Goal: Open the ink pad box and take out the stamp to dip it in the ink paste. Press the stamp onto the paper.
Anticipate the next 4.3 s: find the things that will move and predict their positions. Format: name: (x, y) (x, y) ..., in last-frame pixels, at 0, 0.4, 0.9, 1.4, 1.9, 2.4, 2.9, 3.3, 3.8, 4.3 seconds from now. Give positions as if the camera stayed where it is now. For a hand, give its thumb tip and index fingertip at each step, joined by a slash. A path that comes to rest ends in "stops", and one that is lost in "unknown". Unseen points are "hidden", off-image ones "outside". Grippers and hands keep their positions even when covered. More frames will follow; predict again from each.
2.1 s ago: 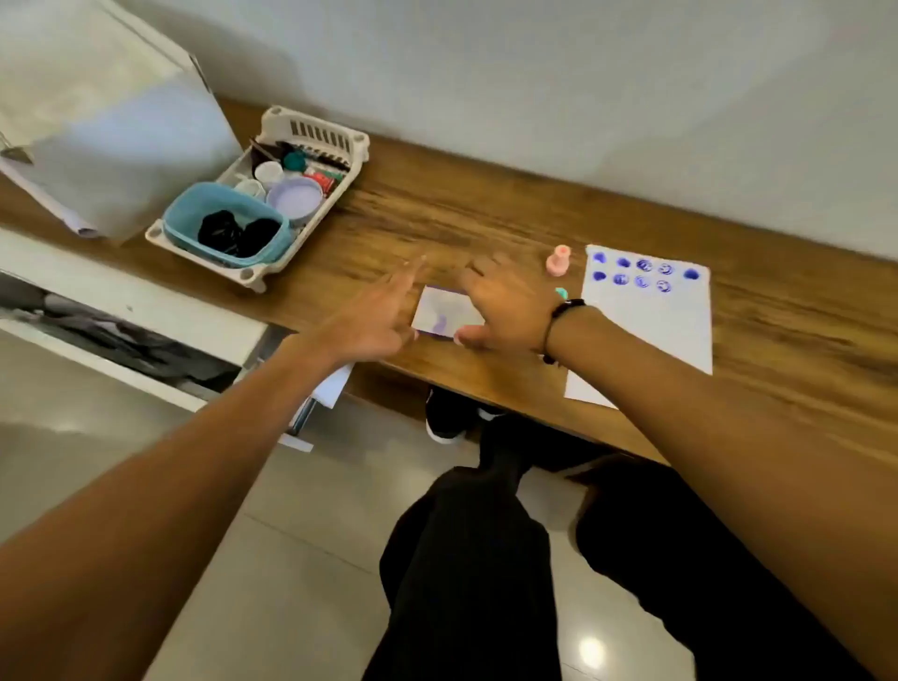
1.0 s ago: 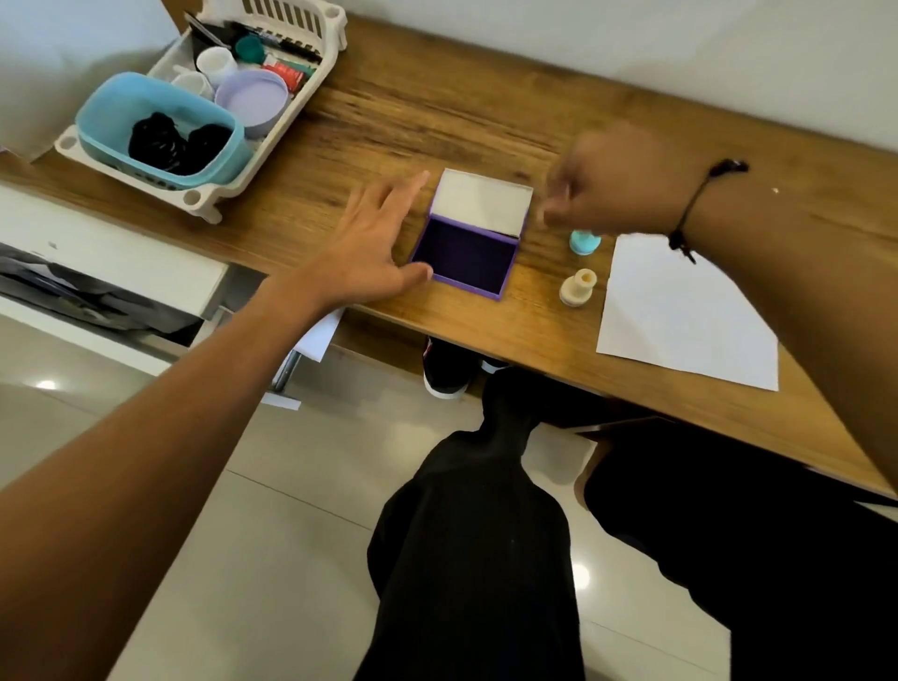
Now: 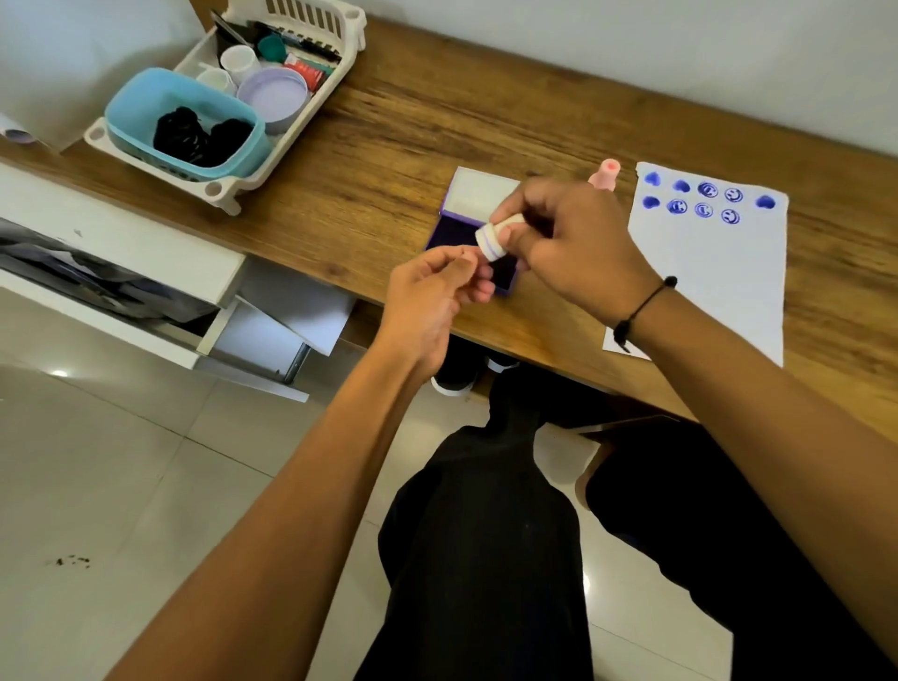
cream stamp: (500, 236) (489, 236) (491, 220) (524, 209) (559, 195) (599, 181) (786, 209) (773, 208) (762, 218) (762, 217)
cream stamp cap: (487, 243) (480, 240) (414, 231) (417, 226) (417, 228) (517, 206) (762, 261) (756, 264) stops
left hand: (475, 256)/(491, 251) (478, 237)/(494, 242) (414, 222)/(421, 239) (419, 220)/(424, 230) (420, 221)/(425, 233) (524, 186)/(520, 193) (790, 253)/(767, 249) (787, 252)/(760, 254) stops
right hand: (504, 222)/(490, 222) (494, 218)/(489, 225) (491, 212)/(486, 202) (472, 247)/(462, 225) (449, 247)/(455, 223) (601, 173)/(594, 162) (795, 205)/(781, 198) (783, 200)/(769, 194) (765, 215)/(762, 202) (768, 218)/(763, 211)

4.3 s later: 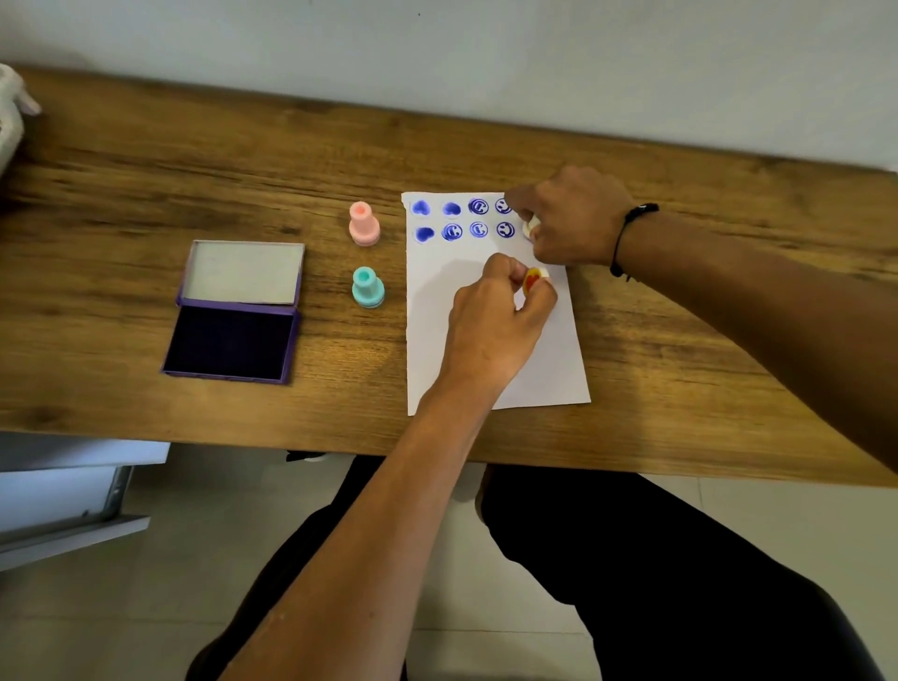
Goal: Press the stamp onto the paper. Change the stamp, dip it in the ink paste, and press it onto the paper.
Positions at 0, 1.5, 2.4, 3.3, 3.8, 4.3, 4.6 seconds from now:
cream stamp: (532, 227) (383, 252) (355, 354) stops
teal stamp: (368, 286) (368, 286) (368, 286) (301, 278) (259, 265) (228, 330) (217, 341)
cream stamp cap: (535, 279) (369, 281) hidden (358, 363) stops
teal stamp cap: (368, 296) (368, 296) (368, 296) (297, 284) (210, 311) (225, 368) (225, 372)
left hand: (548, 269)/(528, 268) (343, 276)/(363, 288) (266, 291)/(287, 289) (275, 287)/(281, 286) (169, 300)/(170, 311) (178, 372)/(208, 370) (176, 372)/(213, 370)
right hand: (537, 227)/(531, 221) (372, 259)/(358, 254) (336, 349)/(346, 331) (284, 272)/(271, 279) (228, 265)/(219, 255) (221, 335)/(204, 311) (207, 358)/(186, 338)

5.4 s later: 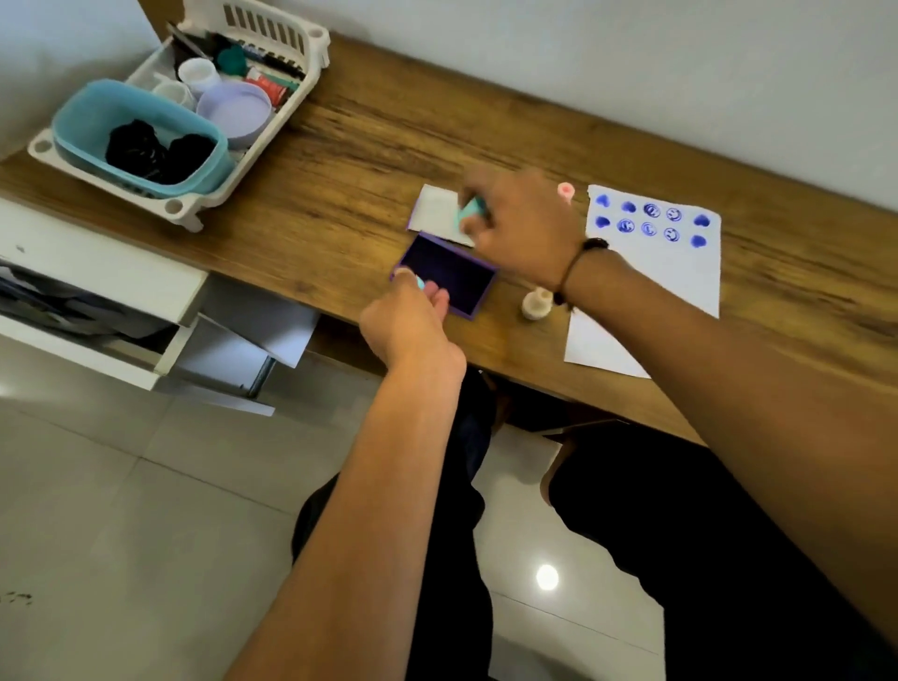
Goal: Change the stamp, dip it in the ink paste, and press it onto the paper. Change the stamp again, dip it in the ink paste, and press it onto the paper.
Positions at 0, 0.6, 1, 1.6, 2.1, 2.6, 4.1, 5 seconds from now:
teal stamp: (473, 212) (616, 234) (607, 238) (602, 236) (611, 227) (700, 261) (553, 248) (553, 248)
pink stamp: (565, 192) (565, 192) (565, 192) (565, 192) (565, 192) (565, 192) (554, 206) (455, 207)
teal stamp cap: (418, 282) (616, 299) hidden hidden hidden (633, 285) (548, 258) (548, 258)
pink stamp cap: (556, 211) (556, 211) (556, 211) (556, 211) (556, 211) (556, 211) (551, 214) (410, 241)
left hand: (413, 263)/(424, 272) (627, 296)/(625, 297) (614, 295)/(625, 297) (614, 290)/(630, 292) (615, 293)/(628, 293) (646, 283)/(660, 281) (522, 220)/(538, 213) (405, 227)/(408, 229)
right hand: (472, 215)/(464, 203) (618, 224)/(614, 213) (609, 227)/(610, 213) (611, 231)/(601, 220) (624, 219)/(615, 214) (685, 261)/(702, 259) (551, 197)/(554, 194) (463, 193)/(443, 186)

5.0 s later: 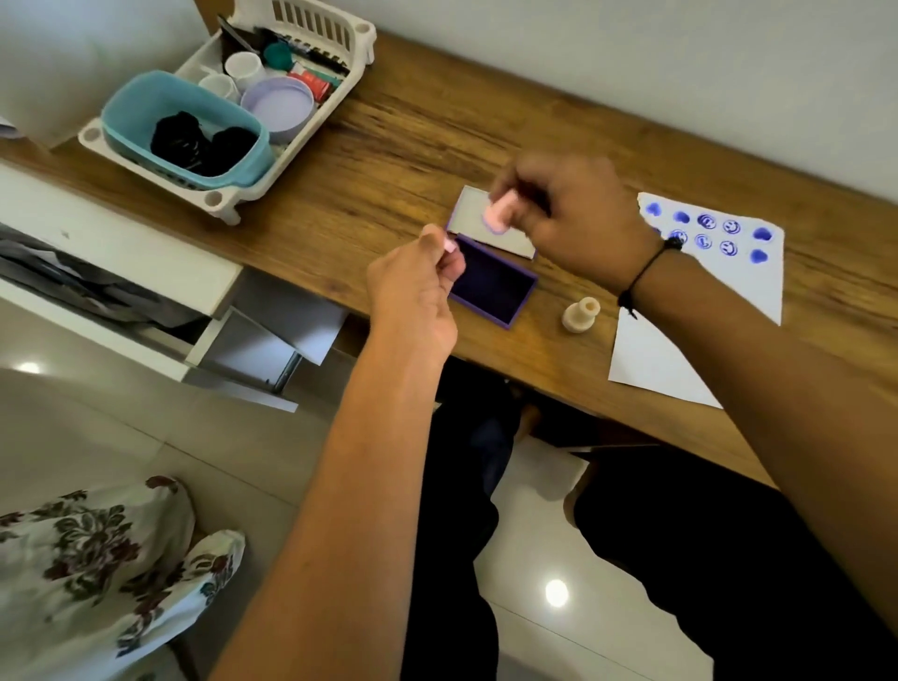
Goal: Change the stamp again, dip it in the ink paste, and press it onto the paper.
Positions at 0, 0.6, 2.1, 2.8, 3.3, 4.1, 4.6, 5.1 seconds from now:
pink stamp: (501, 212) (477, 277) (645, 219) (699, 244) (685, 250) (682, 251) (842, 172) (767, 261)
pink stamp cap: (450, 246) (467, 303) (522, 242) (682, 311) (679, 313) (678, 313) (691, 294) (708, 269)
left hand: (447, 231)/(451, 234) (461, 293)/(467, 294) (528, 241)/(544, 247) (696, 305)/(697, 314) (691, 307)/(693, 313) (690, 306)/(690, 308) (719, 287)/(736, 293) (723, 256)/(744, 263)
right hand: (510, 198)/(489, 190) (477, 271)/(475, 258) (631, 211)/(631, 221) (705, 233)/(688, 231) (691, 243)/(680, 240) (683, 250)/(672, 238) (814, 170)/(815, 166) (744, 256)/(749, 250)

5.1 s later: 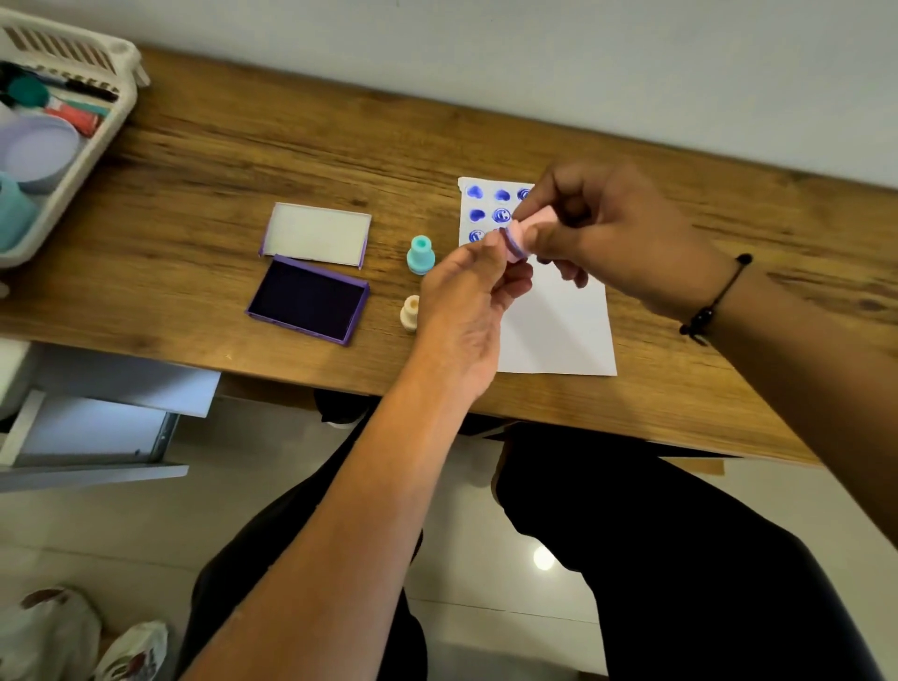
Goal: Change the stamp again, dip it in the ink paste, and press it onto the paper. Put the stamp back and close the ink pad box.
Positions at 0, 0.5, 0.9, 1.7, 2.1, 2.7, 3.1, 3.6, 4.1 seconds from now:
white ink pad lid: (317, 234) (317, 234) (317, 234) (308, 229) (250, 207) (258, 310) (273, 327) (292, 318) (276, 313)
purple ink pad base: (309, 300) (309, 300) (309, 300) (309, 300) (309, 300) (309, 300) (309, 300) (264, 290) (234, 307)
pink stamp: (528, 232) (436, 159) (409, 202) (418, 199) stops
pink stamp cap: (505, 246) (412, 167) (399, 211) hidden hidden (399, 216) stops
left hand: (503, 232)/(521, 236) (393, 180)/(435, 198) (320, 192)/(361, 199) (227, 237)/(249, 219) (187, 162)/(233, 186) (212, 247)/(219, 282) (212, 265)/(235, 311) (248, 333)/(300, 229) (248, 343)/(257, 226)
right hand: (515, 230)/(515, 223) (421, 156)/(433, 154) (409, 192)/(418, 193) (316, 262)/(336, 219) (268, 231)/(283, 254) (243, 322)/(246, 259) (269, 351)/(286, 285) (297, 348)/(316, 291) (285, 342)/(297, 277)

